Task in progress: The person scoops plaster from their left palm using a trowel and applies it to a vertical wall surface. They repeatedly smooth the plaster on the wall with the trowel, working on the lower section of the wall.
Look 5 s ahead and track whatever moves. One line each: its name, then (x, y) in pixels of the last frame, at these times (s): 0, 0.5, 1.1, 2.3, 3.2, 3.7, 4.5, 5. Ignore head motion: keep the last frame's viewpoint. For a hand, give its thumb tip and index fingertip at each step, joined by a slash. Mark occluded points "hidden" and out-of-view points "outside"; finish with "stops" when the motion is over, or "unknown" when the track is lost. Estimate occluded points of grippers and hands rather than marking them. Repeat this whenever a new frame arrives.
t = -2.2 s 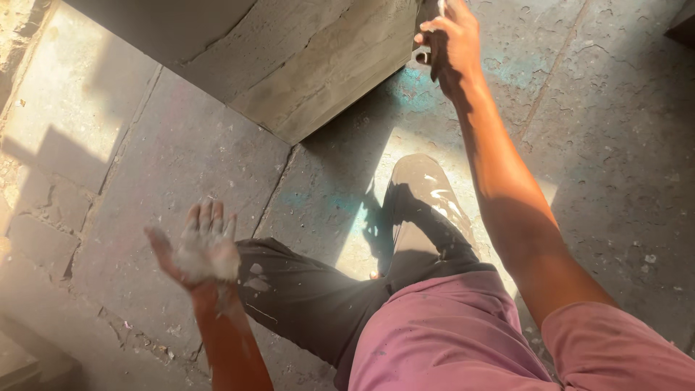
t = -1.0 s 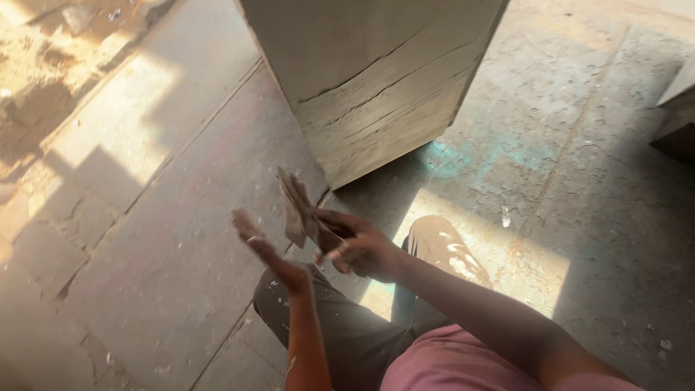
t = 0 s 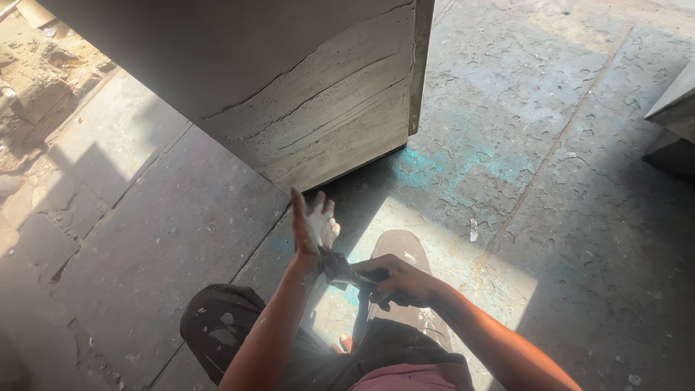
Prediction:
metal plastering trowel: (341, 270) (327, 234) (316, 266) (264, 152) (296, 255) (206, 147) (280, 145) (300, 262)
lump of grey plaster: (319, 230) (311, 211) (305, 247) (196, 283) (230, 275) (240, 281) (234, 279) (276, 270)
left hand: (293, 193)/(320, 192) (293, 217)/(280, 167) (277, 205)/(320, 201) (145, 270)/(178, 252) (169, 288)/(204, 232) (183, 282)/(220, 238) (180, 276)/(214, 237) (248, 248)/(285, 222)
right hand: (376, 292)/(347, 264) (352, 275)/(332, 232) (353, 298)/(329, 270) (229, 175)/(264, 152) (324, 282)/(289, 254) (256, 181)/(209, 145) (299, 176)/(264, 151) (331, 294)/(310, 267)

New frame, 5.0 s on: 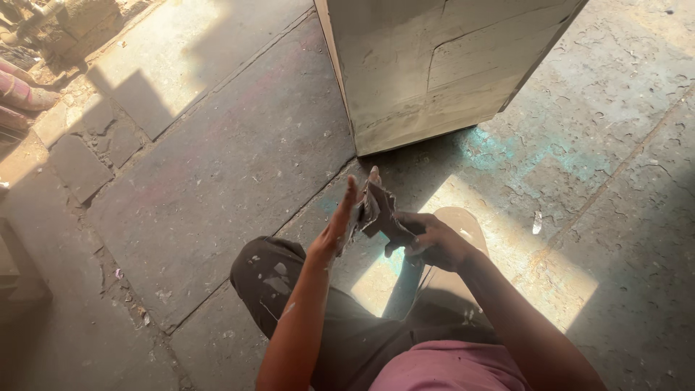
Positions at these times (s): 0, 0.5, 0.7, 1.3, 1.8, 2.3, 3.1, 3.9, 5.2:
metal plastering trowel: (380, 214) (460, 197) (452, 206) (423, 186) (365, 73) (563, 34) (448, 236) (447, 224) (515, 63)
lump of grey plaster: (356, 217) (427, 187) (434, 197) (309, 225) (302, 236) (322, 227) hidden (384, 212) (357, 241)
left hand: (344, 185)/(365, 174) (365, 181)/(374, 137) (400, 205)/(377, 140) (243, 209)/(300, 159) (240, 220)/(290, 173) (269, 197)/(313, 162) (398, 154)/(375, 117) (362, 165)/(393, 124) (331, 195)/(354, 198)
right hand: (413, 251)/(385, 223) (480, 258)/(451, 210) (455, 278)/(434, 225) (446, 222)/(410, 194) (401, 88)/(378, 71) (622, 49)/(590, 28) (496, 278)/(453, 244) (465, 277)/(440, 223) (501, 97)/(506, 63)

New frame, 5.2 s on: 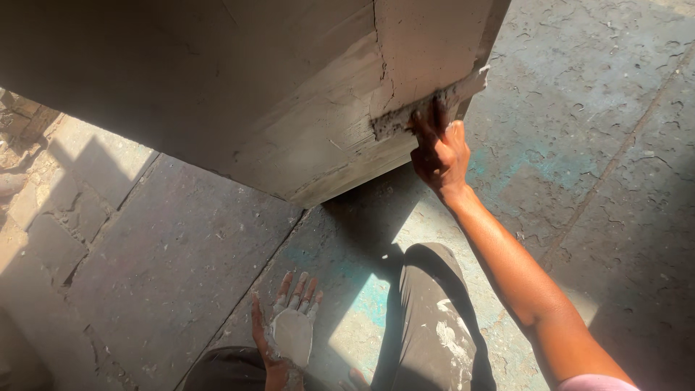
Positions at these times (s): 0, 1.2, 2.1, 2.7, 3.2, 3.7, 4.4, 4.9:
metal plastering trowel: (430, 106) hidden (364, 275) (389, 310) (397, 325) (414, 251) (428, 187) (388, 285)
lump of grey plaster: (292, 335) (298, 322) (345, 273) (313, 324) (332, 272) (321, 310) (342, 323) (368, 340)
left hand: (251, 296)/(292, 275) (257, 288)/(285, 259) (313, 296)/(299, 213) (262, 308)/(316, 229) (283, 244)/(335, 223) (280, 275)/(325, 250) (348, 218)/(332, 189) (332, 345)/(322, 221)
right hand: (426, 142)/(416, 113) (402, 52)/(353, 21) (394, 356)/(364, 279) (412, 377)/(389, 312) (436, 377)/(408, 319) outside (429, 228)/(435, 182) (407, 342)/(389, 282)

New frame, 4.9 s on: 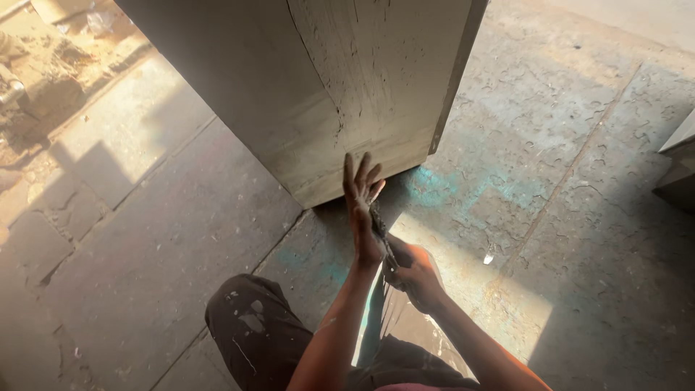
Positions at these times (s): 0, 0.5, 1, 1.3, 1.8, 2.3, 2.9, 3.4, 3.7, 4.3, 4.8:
metal plastering trowel: (381, 234) (401, 145) (425, 38) (422, 129) (386, 225) (368, 230) (352, 104) (400, 57) (386, 120) (355, 246) (342, 222)
lump of grey plaster: (375, 223) (306, 241) (311, 233) (314, 233) (369, 217) (350, 224) (238, 275) (252, 270) (257, 275) (335, 249) (320, 210)
left hand: (355, 206)/(346, 150) (243, 215)/(293, 164) (262, 204)/(299, 169) (273, 202)/(301, 186) (355, 189)/(359, 192) (319, 237)/(307, 173) (161, 268)/(220, 203) (188, 257)/(237, 209) (198, 253)/(242, 218) (326, 214)/(346, 225) (290, 222)/(290, 173)

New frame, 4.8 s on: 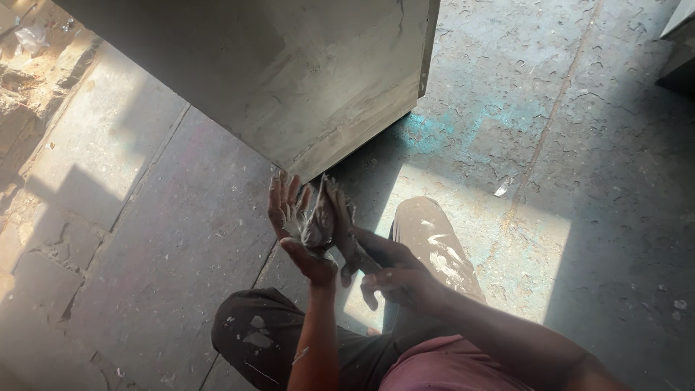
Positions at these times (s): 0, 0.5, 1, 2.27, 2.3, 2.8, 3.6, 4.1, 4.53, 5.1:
metal plastering trowel: (341, 226) (378, 173) hidden (350, 262) (363, 244) (429, 75) (254, 185) (335, 278) (440, 108) (369, 133)
lump of grey plaster: (314, 220) (257, 248) (284, 250) (319, 225) (313, 227) (260, 238) (223, 256) (329, 247) (274, 235) (250, 246)
left hand: (283, 246)/(270, 184) (189, 244)/(241, 178) (223, 235)/(270, 187) (292, 186)/(303, 188) (287, 185)/(300, 188) (221, 202)/(255, 196) (178, 230)/(205, 218) (298, 194)/(336, 200) (234, 203)/(272, 199) (202, 218)/(246, 200)
right hand: (373, 285)/(342, 236) (403, 210)/(388, 169) (487, 38)/(485, 8) (399, 274)/(366, 253) (405, 260)/(374, 239) (415, 105)/(438, 75) (265, 213)/(267, 177) (374, 287)/(345, 265) (439, 135)/(441, 104) (351, 161)/(372, 126)

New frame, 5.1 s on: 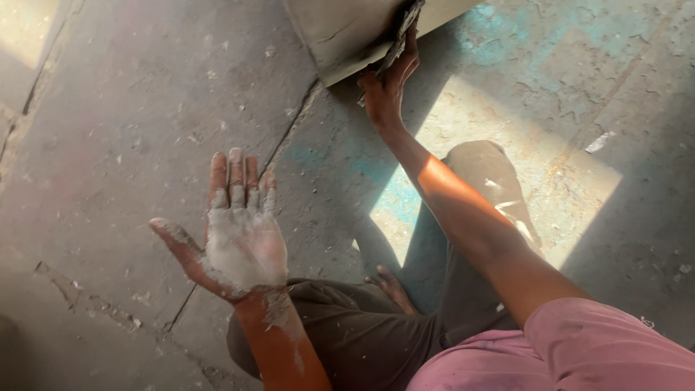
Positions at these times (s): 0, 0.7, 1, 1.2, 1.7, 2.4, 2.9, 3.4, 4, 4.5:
metal plastering trowel: (402, 38) (306, 152) (354, 83) (343, 66) outside outside (468, 125) (385, 227) (448, 165) (395, 231)
lump of grey plaster: (241, 250) (201, 257) (221, 230) (236, 221) (242, 249) (330, 207) (411, 203) (409, 256) (344, 228) (371, 225)
left hand: (156, 227)/(223, 161) (112, 249)/(173, 179) (135, 215)/(196, 150) (153, 204)/(208, 141) (179, 211)/(218, 170) (316, 154)/(320, 144) (395, 154)/(364, 125) (397, 275)/(355, 160) (314, 192)/(318, 153) (355, 178)/(393, 182)
right hand: (367, 78)/(410, 27) (325, 185)/(307, 146) (390, 114)/(359, 104) (374, 84)/(351, 74) outside (497, 19)/(482, 19) (499, 181)/(476, 128) (424, 276)/(392, 223) (467, 221)/(445, 177) (440, 273)/(402, 242)

